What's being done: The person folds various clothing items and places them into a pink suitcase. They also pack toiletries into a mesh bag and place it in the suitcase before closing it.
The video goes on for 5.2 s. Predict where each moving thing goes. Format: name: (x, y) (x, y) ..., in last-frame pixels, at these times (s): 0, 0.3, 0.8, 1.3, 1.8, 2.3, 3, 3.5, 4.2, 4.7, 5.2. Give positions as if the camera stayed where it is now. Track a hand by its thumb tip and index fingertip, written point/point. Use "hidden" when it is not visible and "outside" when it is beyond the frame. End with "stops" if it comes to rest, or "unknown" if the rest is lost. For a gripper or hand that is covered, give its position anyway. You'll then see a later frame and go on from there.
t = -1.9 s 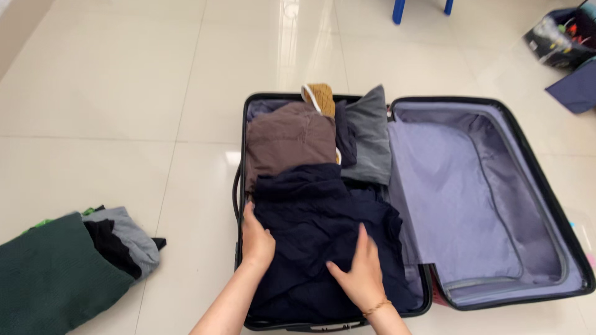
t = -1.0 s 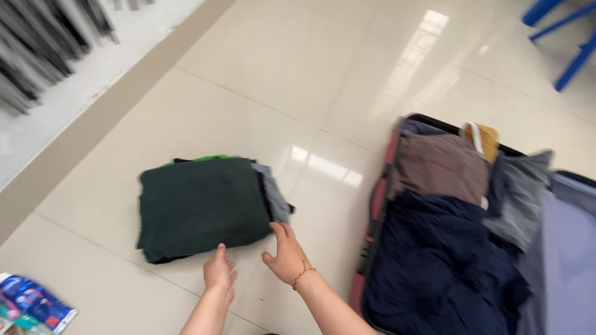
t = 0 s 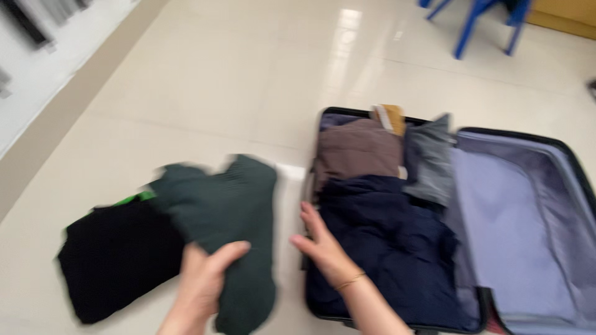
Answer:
dark green ribbed garment: (228, 228) (416, 229) (417, 217) (416, 192) stops
thick black folded garment: (121, 259) (121, 259) (121, 259) (121, 259) (121, 259) (121, 265) (393, 244) (409, 265) (389, 256) stops
bright green folded garment: (138, 197) (138, 197) (138, 197) (138, 197) (138, 197) (138, 197) (138, 197) (138, 197) (138, 197) (142, 256) (169, 232)
left hand: (240, 247)/(230, 217) (404, 217)/(405, 199) (409, 231)/(409, 202) (333, 233)/(322, 206) (152, 283)/(150, 298) (109, 281)/(109, 285) (345, 265)/(335, 251) (405, 281)/(397, 240) (240, 243)/(217, 221) (143, 293)/(150, 299) (166, 238)/(154, 226)
right hand: (293, 237)/(302, 206) (448, 231)/(439, 212) (416, 241)/(434, 220) (350, 234)/(357, 202) (201, 274)/(214, 244) (177, 256)/(187, 261) (457, 282)/(438, 267) (407, 269)/(422, 239) (263, 251)/(260, 219) (178, 274)/(194, 252) (200, 227)/(193, 229)

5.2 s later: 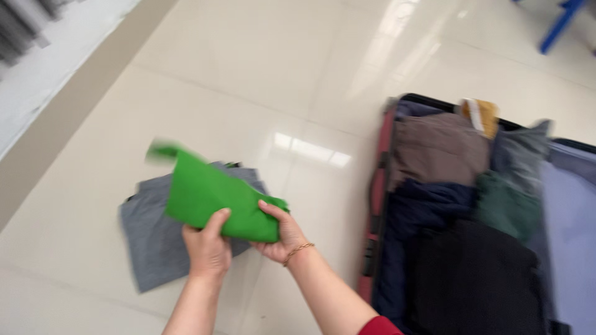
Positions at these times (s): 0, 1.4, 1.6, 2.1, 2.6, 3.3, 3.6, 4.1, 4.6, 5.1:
bright green folded garment: (222, 200) (491, 195) (504, 191) stops
grey folded shorts: (163, 237) (163, 237) (163, 237) (203, 214) (216, 209) (451, 232) (466, 232) (458, 232) stops
left hand: (224, 209)/(212, 193) (427, 204)/(425, 174) (328, 198)/(327, 179) (178, 248)/(188, 255) (190, 189)/(188, 179) (407, 200)/(391, 174) (447, 246)/(438, 208) (359, 237)/(358, 215) (195, 236)/(172, 252) (185, 236)/(165, 265)
right hand: (261, 203)/(249, 202) (461, 194)/(478, 167) (368, 199)/(367, 176) (260, 225)/(279, 226) (304, 232)/(296, 225) (439, 288)/(420, 269) (459, 242)/(474, 217) (407, 234)/(415, 207) (243, 235)/(255, 208) (227, 220)/(228, 219)

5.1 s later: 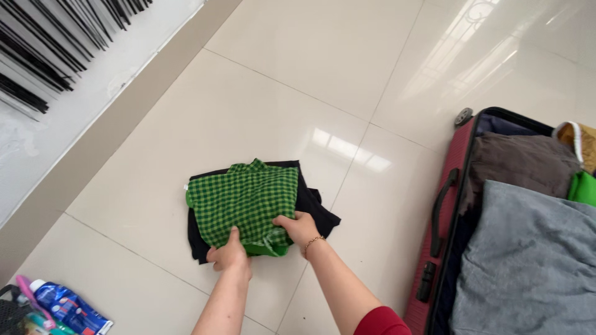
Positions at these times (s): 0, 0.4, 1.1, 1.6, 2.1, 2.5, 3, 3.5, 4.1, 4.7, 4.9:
green checked garment: (244, 205) (344, 196) (550, 186) (546, 184) (561, 187) stops
thin black folded garment: (312, 209) (312, 209) (312, 209) (312, 209) (259, 209) (265, 219) outside (555, 308) outside stops
left hand: (233, 229)/(210, 253) (309, 195)/(319, 187) (517, 173)/(528, 143) (478, 180)/(480, 154) (223, 232)/(183, 248) (243, 226)/(243, 227) (592, 262)/(543, 198) (461, 276)/(427, 237) outside/(581, 294) outside outside
right hand: (275, 221)/(276, 219) (390, 216)/(377, 189) (561, 195)/(581, 169) (530, 191)/(552, 160) (314, 234)/(334, 209) (306, 226)/(306, 229) outside outside outside outside outside

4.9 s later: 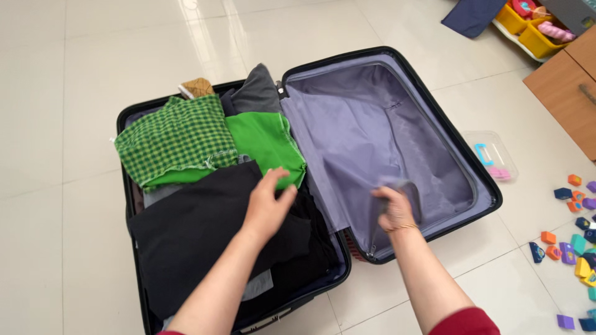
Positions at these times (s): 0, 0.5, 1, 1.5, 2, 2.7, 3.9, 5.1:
lavender suitcase divider flap: (354, 163) (273, 202) (258, 197) (261, 193) (246, 183) (257, 187) outside hidden
left hand: (294, 188)/(285, 171) (249, 169)/(229, 154) (174, 164)/(163, 159) (206, 122)/(181, 104) (177, 123)/(168, 123) (226, 166)/(209, 135) outside outside
right hand: (377, 189)/(378, 185) (274, 315)/(277, 314) (244, 323)/(254, 320) (219, 299)/(205, 287) (218, 301)/(207, 294) (225, 310)/(218, 307) outside outside

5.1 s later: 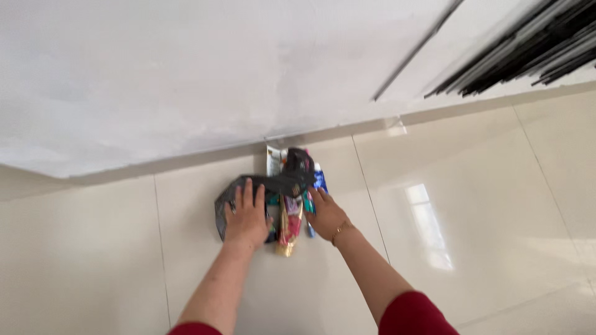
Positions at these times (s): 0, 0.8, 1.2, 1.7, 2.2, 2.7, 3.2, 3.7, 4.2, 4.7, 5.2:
dark mesh bag: (253, 197) (233, 202) (227, 229) (249, 226) (248, 217) (264, 225) (281, 211) (267, 207) (287, 200) (262, 201) (265, 213)
black and green tube: (272, 219) (272, 219) (272, 219) (275, 226) (279, 235) (282, 242) (381, 174) hidden hidden hidden hidden
gold and red tube: (290, 231) (290, 231) (290, 231) (290, 231) (290, 231) (290, 231) (290, 231) (290, 231) (312, 221) (389, 212) (233, 208)
left hand: (271, 222)/(262, 189) (222, 129)/(229, 137) (218, 179)/(218, 162) (230, 218)/(231, 199) (220, 205)/(236, 171) (269, 207)/(283, 174) (288, 195)/(306, 155) (257, 195)/(271, 153) (281, 192)/(296, 156) (274, 191)/(290, 152) (281, 199)/(296, 156)
right hand: (308, 215)/(313, 189) (256, 200)/(247, 183) (242, 211)/(237, 202) (268, 241)/(266, 201) (319, 183)/(318, 178) (299, 228)/(301, 218) (389, 200)/(396, 199) (317, 200)/(316, 188) (299, 252)/(300, 226) (400, 230)/(409, 224) (286, 195)/(299, 165)

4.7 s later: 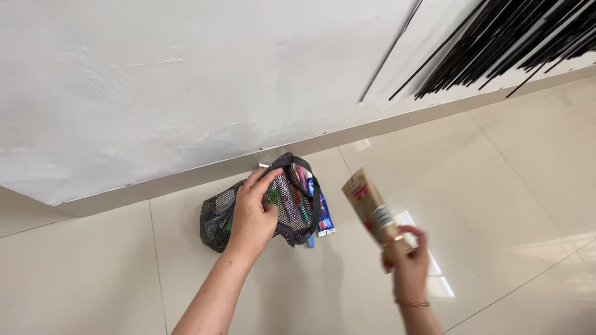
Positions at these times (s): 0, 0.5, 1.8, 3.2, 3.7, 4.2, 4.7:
dark mesh bag: (261, 207) (262, 215) (282, 205) (273, 204) (267, 211) (251, 205) (257, 198)
gold and red tube: (374, 212) (232, 221) (249, 216) hidden hidden hidden hidden
blue toothpaste tube: (322, 209) (322, 209) (346, 201) hidden hidden hidden hidden
teal toothbrush with blue cap: (310, 234) (310, 234) (310, 234) (321, 217) (337, 240) (322, 195) (315, 186)
left hand: (270, 207)/(281, 170) (276, 214)/(286, 173) (292, 208)/(300, 168) (259, 207)/(264, 163) (259, 211)/(264, 166) (231, 207)/(235, 162) (238, 202)/(240, 159)
right hand: (389, 234)/(397, 229) (280, 212)/(290, 185) (340, 222)/(342, 225) (325, 233)/(330, 230) (334, 249)/(337, 249) (321, 200)/(320, 198) (313, 192)/(316, 187)

